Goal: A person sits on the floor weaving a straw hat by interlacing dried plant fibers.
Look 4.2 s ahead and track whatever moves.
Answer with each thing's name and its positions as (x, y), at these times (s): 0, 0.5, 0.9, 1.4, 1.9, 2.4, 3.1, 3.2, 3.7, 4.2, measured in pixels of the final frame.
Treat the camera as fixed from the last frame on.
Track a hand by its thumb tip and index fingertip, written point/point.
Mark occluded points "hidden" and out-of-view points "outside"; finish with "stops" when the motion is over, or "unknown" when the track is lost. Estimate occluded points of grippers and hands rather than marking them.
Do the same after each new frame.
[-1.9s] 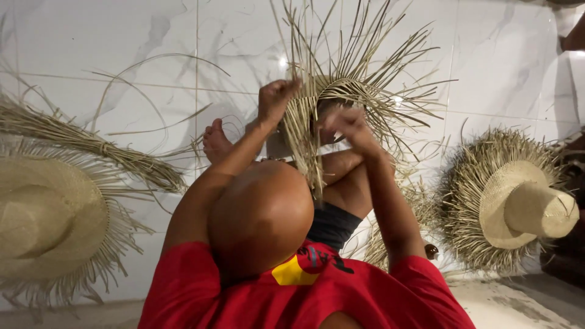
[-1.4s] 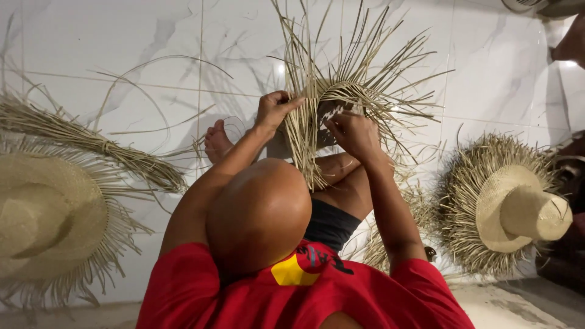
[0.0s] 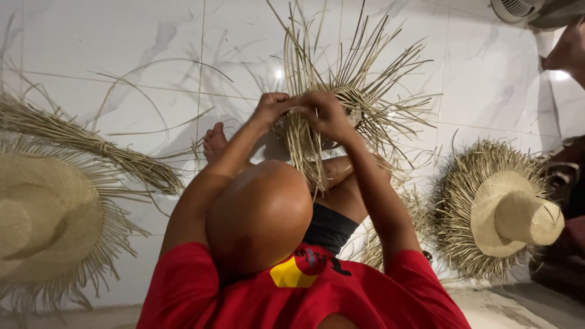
left hand: (298, 100)/(290, 108) (281, 104)/(280, 99) (285, 104)/(282, 102) (286, 105)/(285, 103) (286, 105)/(286, 103) (282, 104)/(284, 102) (285, 102)/(287, 100) (284, 101)/(286, 100) (285, 102)/(289, 99) (291, 101)/(290, 100)
right hand: (300, 112)/(300, 109) (262, 108)/(259, 109) (312, 128)/(319, 100) (367, 87)/(368, 94) (291, 110)/(291, 99) (289, 102)/(291, 97) (286, 101)/(294, 94) (285, 107)/(292, 100) (292, 96)/(302, 89) (287, 106)/(295, 101)

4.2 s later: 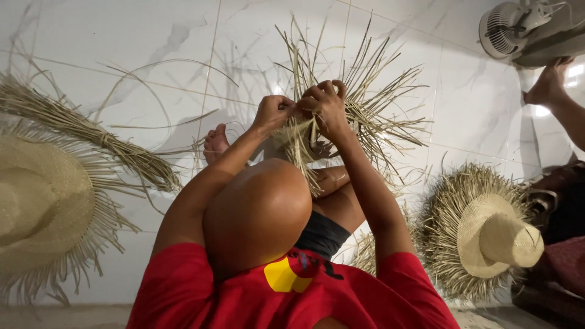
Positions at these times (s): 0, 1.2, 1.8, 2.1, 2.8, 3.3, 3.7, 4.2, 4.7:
right hand: (295, 111)/(302, 107) (301, 112)/(306, 108) (305, 104)/(305, 97) (307, 112)/(306, 111) (308, 104)/(312, 102) (306, 101)/(313, 100) (308, 112)/(312, 113) (313, 107)/(318, 103) (313, 108)/(315, 106)

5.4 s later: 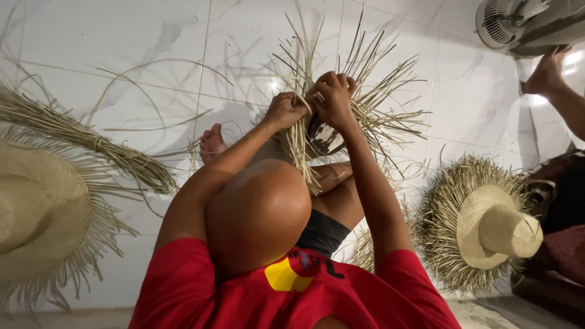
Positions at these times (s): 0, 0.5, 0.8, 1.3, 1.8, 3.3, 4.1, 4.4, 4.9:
left hand: (308, 108)/(301, 110) (306, 106)/(304, 109) (309, 107)/(304, 110) (310, 108)/(308, 108) (310, 107)/(309, 111) (312, 116)/(310, 106) (309, 85)/(291, 94) (300, 75)/(296, 98) (322, 101)/(305, 108)
right hand: (307, 99)/(313, 94) (313, 112)/(317, 111) (312, 102)/(314, 100) (313, 105)/(315, 105) (317, 95)/(324, 94) (316, 104)/(321, 103) (288, 175)/(277, 166) (328, 162)/(320, 158) (325, 114)/(330, 116)

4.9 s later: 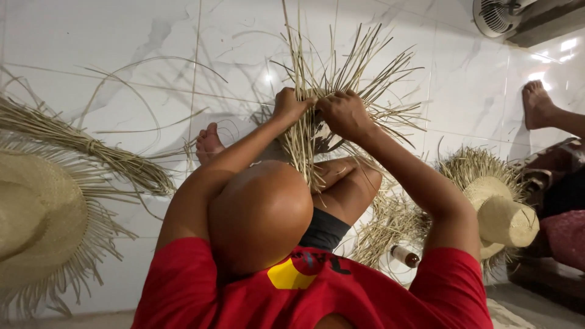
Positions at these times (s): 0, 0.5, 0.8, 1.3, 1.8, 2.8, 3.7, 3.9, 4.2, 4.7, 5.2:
partly woven straw hat: (324, 111) (328, 110) (329, 109) (332, 111) (332, 111) (330, 111) (308, 110) (310, 110) stops
left hand: (315, 96)/(298, 103) (318, 97)/(296, 90) (324, 102)/(298, 94) (319, 105)/(308, 110) (322, 99)/(297, 92) (292, 98)/(284, 92) (280, 104)/(278, 100) stops
right hand: (318, 109)/(323, 111) (328, 102)/(331, 106) (328, 107)/(329, 106) (361, 24)/(362, 26) (330, 98)/(332, 95) (255, 101)/(258, 100) (286, 91)/(288, 88) (288, 100)/(290, 95) (282, 104)/(292, 98) (281, 112)/(283, 105) (286, 98)/(290, 95)

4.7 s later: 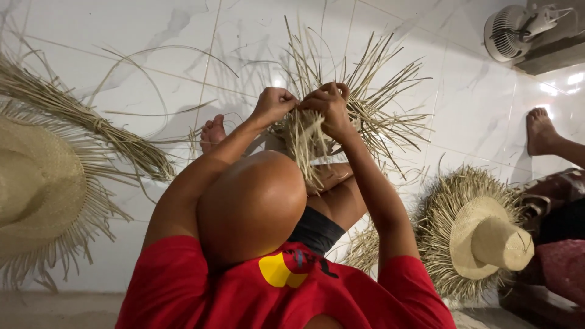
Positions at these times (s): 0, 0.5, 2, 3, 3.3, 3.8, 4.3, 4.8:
left hand: (295, 103)/(295, 103) (295, 104)/(296, 102) (300, 101)/(300, 99) (304, 102)/(302, 103) (304, 105)/(305, 102) (307, 104)/(304, 104) (312, 105)/(307, 111) (310, 104)/(308, 106)
right hand: (297, 113)/(300, 107) (303, 101)/(307, 98) (304, 98)/(312, 99) (314, 104)/(317, 109) (315, 96)/(321, 97) (315, 103)/(317, 98) (314, 111)/(320, 107) (314, 98)/(323, 98)

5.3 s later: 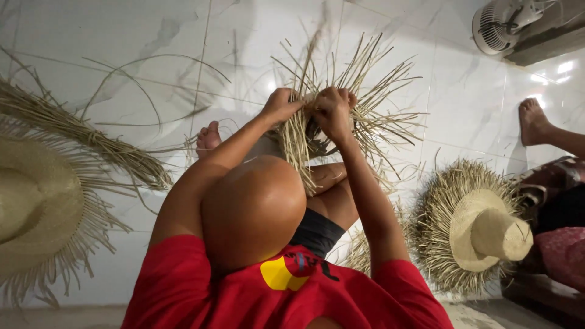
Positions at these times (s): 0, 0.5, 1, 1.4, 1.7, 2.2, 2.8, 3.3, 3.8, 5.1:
left hand: (303, 104)/(301, 106) (304, 104)/(302, 104) (309, 107)/(304, 105) (309, 107)/(306, 105) (309, 106)/(308, 101) (312, 106)/(308, 105) (313, 104)/(309, 103) (310, 96)/(302, 100) (314, 93)/(304, 107) (318, 110)/(308, 111)
right hand: (307, 106)/(315, 106) (310, 103)/(316, 101) (310, 101)/(319, 98) (317, 108)/(320, 102) (319, 100)/(324, 97) (316, 108)/(323, 106) (322, 107)/(326, 105) (287, 157)/(276, 133) (324, 109)/(323, 106) (429, 47)/(435, 47)

